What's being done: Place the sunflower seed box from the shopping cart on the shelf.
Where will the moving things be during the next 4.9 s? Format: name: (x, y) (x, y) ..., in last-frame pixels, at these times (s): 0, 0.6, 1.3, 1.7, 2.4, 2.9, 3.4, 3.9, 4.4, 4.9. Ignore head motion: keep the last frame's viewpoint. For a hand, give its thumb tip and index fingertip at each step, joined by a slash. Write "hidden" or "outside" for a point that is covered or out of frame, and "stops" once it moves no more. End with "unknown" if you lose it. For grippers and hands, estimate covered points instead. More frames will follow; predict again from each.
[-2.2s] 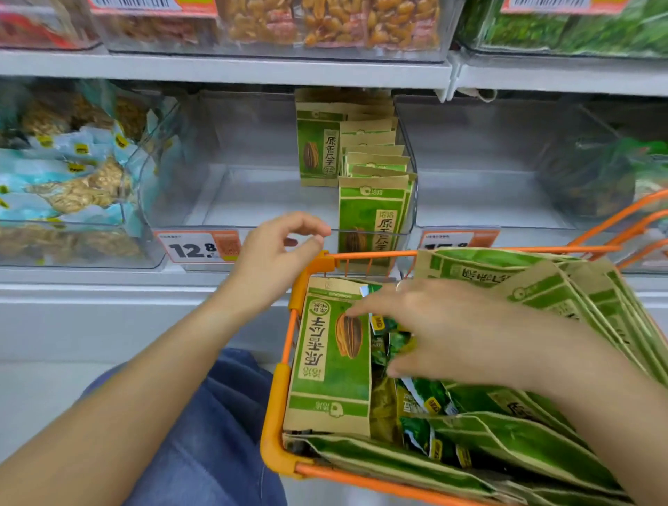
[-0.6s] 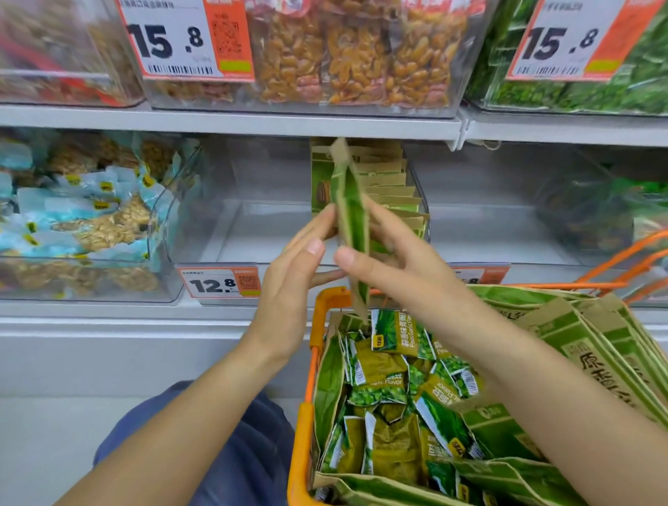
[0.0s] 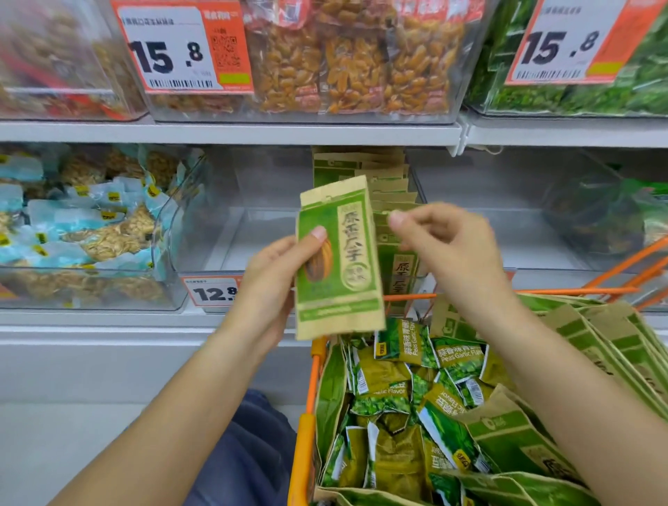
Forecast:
green sunflower seed packet: (337, 259) (330, 191) (347, 205) (347, 205) (347, 205) hidden hidden hidden hidden hidden
green sunflower seed packet: (517, 443) (517, 443) (517, 443) (527, 441) (341, 260) (331, 198) (335, 209) stops
green sunflower seed packet: (590, 355) (590, 355) (590, 355) (590, 355) (590, 355) (590, 355) (590, 355) (587, 365) (594, 325) (434, 276)
left hand: (330, 235)/(334, 243) (319, 189)/(311, 186) (339, 206)/(343, 186) (478, 378)/(494, 359) (332, 219)/(336, 223) (321, 181)/(317, 175) (311, 179)/(297, 172) (469, 312)/(480, 308) (454, 277)/(470, 274) (416, 250)/(424, 251)
right hand: (390, 218)/(389, 229) (401, 254)/(425, 209) (431, 256)/(428, 246) (486, 420)/(504, 421) (426, 226)/(415, 204) (403, 264)/(413, 210) (403, 261)/(413, 211) (539, 311)/(545, 296) (572, 239)/(593, 251) (456, 180)/(455, 193)

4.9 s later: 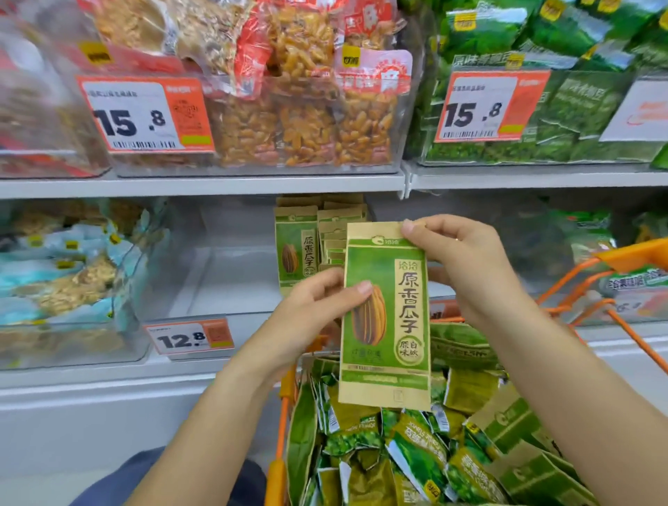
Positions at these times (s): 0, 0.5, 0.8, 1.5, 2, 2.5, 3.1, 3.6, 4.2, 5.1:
green sunflower seed packet: (385, 313) (288, 248) (299, 264) (299, 247) (300, 243) (300, 243) (300, 243) (300, 243) (300, 243) hidden
green sunflower seed packet: (459, 346) (459, 346) (459, 346) (459, 346) (459, 346) (442, 325) (335, 258) (262, 267) (282, 265) (304, 261)
left hand: (370, 288)/(378, 288) (279, 238)/(272, 239) (304, 277)/(281, 262) (301, 269)/(285, 246) (270, 231)/(245, 213) (310, 264)/(305, 238) (327, 257)/(330, 252) (241, 235)/(247, 232) (288, 259)/(275, 246) (306, 255)/(305, 228)
right hand: (401, 223)/(401, 235) (361, 299)/(386, 246) (367, 300)/(386, 246) (366, 301)/(385, 244) (413, 264)/(406, 246) (440, 328)/(439, 312) (326, 280)/(326, 232) (399, 249)/(391, 232) (380, 296)/(386, 260) (436, 288)/(425, 273)

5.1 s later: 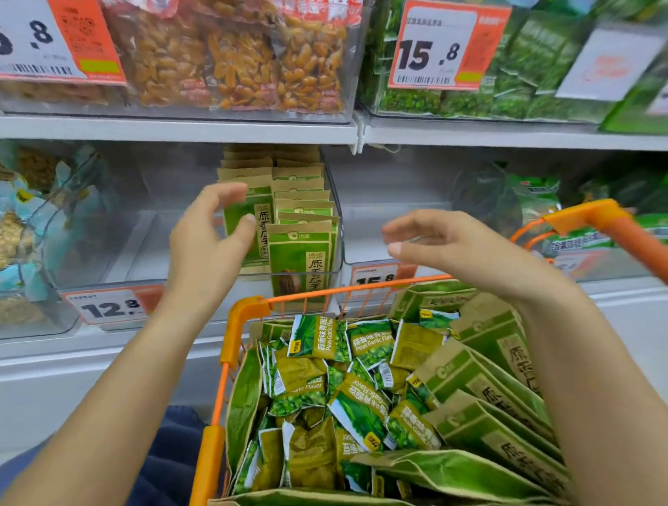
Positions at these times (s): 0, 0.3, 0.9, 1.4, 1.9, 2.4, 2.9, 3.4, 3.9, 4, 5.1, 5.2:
green sunflower seed packet: (478, 384) (491, 397) (353, 284) (210, 213) (251, 226) (242, 234) (242, 234) (242, 234) (242, 234) (242, 234) hidden hidden
green sunflower seed packet: (433, 299) (433, 299) (433, 299) (433, 299) (433, 299) (433, 299) (433, 315) (377, 264) (185, 212) (193, 205) (244, 235) (236, 247)
left hand: (249, 214)/(247, 183) (359, 303)/(372, 297) (322, 240)/(348, 255) (194, 180)/(196, 206) (245, 224)/(220, 213) (275, 210)/(276, 182) (345, 278)/(357, 273) (355, 251)/(342, 222) (167, 189)/(174, 198) (177, 195)/(176, 192) (270, 237)/(205, 193) (251, 205)/(181, 148)
right hand: (385, 247)/(375, 233) (442, 379)/(465, 378) (382, 197)/(381, 213) (318, 250)/(342, 222) (319, 266)/(341, 221) (440, 249)/(443, 241) (406, 303)/(406, 290) (400, 193)/(415, 210) (339, 247)/(352, 226) (328, 273)/(342, 248) (353, 271)/(356, 241) (392, 272)/(389, 244)

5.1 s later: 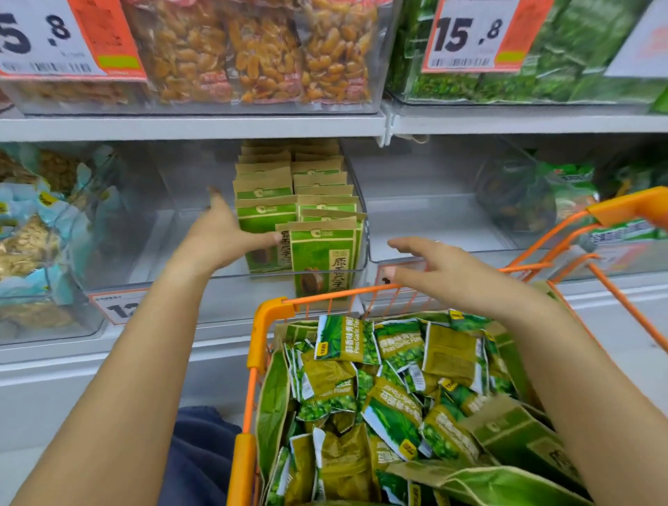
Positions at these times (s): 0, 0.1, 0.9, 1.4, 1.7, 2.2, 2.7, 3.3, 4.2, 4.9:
green sunflower seed packet: (267, 235) (262, 249) (262, 249) (262, 249) (262, 249) hidden hidden hidden hidden hidden
green sunflower seed packet: (485, 485) (485, 485) (441, 403) (257, 212) (218, 200) (245, 225) (271, 241) (261, 255) (261, 255) hidden
green sunflower seed packet: (527, 443) (527, 443) hidden hidden hidden hidden hidden (559, 464) (222, 208) (244, 268)
left hand: (292, 235)/(224, 191) (273, 203)/(201, 146) (430, 321)/(401, 337) (250, 220)/(234, 185) (208, 198)/(199, 162) (240, 224)/(231, 204) (275, 233)/(212, 190) (394, 321)/(401, 312) (229, 214)/(214, 197) (263, 244)/(260, 234)
right hand: (381, 270)/(382, 238) (426, 272)/(420, 241) (450, 392)/(443, 342) (329, 248)/(341, 230) (345, 266)/(368, 218) (342, 274)/(372, 217) (340, 272)/(369, 215) (472, 404)/(513, 409) (357, 255)/(370, 230) (335, 337)/(349, 331)

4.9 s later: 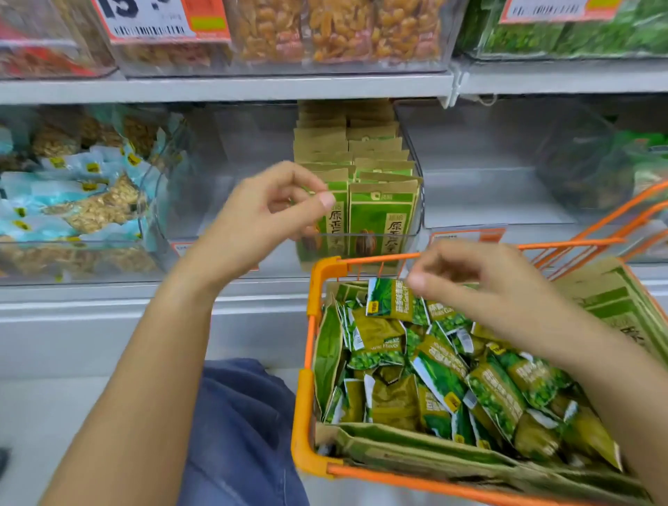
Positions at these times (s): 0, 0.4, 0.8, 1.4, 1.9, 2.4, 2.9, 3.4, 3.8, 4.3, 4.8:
green sunflower seed packet: (417, 454) (420, 408) (418, 412) (276, 158) (321, 225) (324, 220) stops
green sunflower seed packet: (621, 318) (621, 318) (621, 318) (621, 318) (621, 318) (621, 318) (653, 376) (406, 273) (222, 205) (264, 200) (276, 177)
left hand: (329, 199)/(323, 191) (374, 286)/(383, 304) (368, 339)/(359, 338) (239, 139)/(232, 125) (305, 195)/(305, 189) (406, 242)/(408, 245) (423, 263)/(425, 267) (375, 247)/(383, 246) (198, 188)/(216, 202) (250, 182)/(255, 195) (260, 158)/(262, 166)
right hand: (398, 283)/(407, 284) (396, 332)/(398, 349) (379, 406)/(410, 387) (425, 191)/(424, 168) (399, 242)/(425, 188) (537, 240)/(542, 227) (537, 288)/(546, 299) (380, 184)/(383, 187) (407, 162)/(420, 141) (439, 159)/(420, 153) (419, 172)/(435, 144)

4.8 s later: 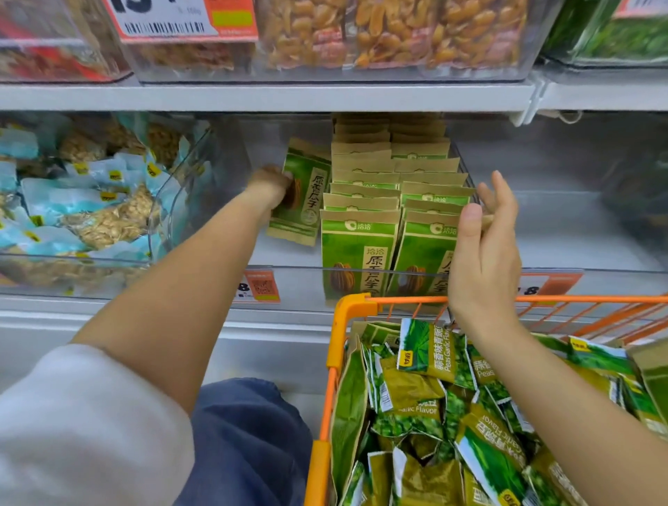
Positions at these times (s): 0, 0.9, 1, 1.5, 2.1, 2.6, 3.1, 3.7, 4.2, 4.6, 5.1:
green sunflower seed packet: (303, 193) (310, 159) (310, 159) (310, 160) (310, 160) (310, 160) (310, 160) (310, 160) hidden hidden hidden
green sunflower seed packet: outside outside outside outside outside (594, 405) (412, 313) (248, 225) (298, 161) (310, 180) (310, 159)
left hand: (287, 171)/(288, 180) (314, 157)/(308, 161) (304, 154)/(310, 154) (525, 389)/(534, 387) (585, 457)/(592, 451) (641, 419)/(593, 378) (420, 247)/(410, 243) (251, 188)/(262, 207) (286, 143)/(288, 146) (315, 201)/(285, 170) (307, 185)/(285, 167)
right hand: (478, 204)/(497, 168) (474, 207)/(482, 177) (479, 203)/(482, 179) (599, 442)/(592, 407) outside (649, 328)/(608, 360) (458, 309)/(519, 192) (438, 209)/(468, 153) (430, 261)/(459, 199) stops

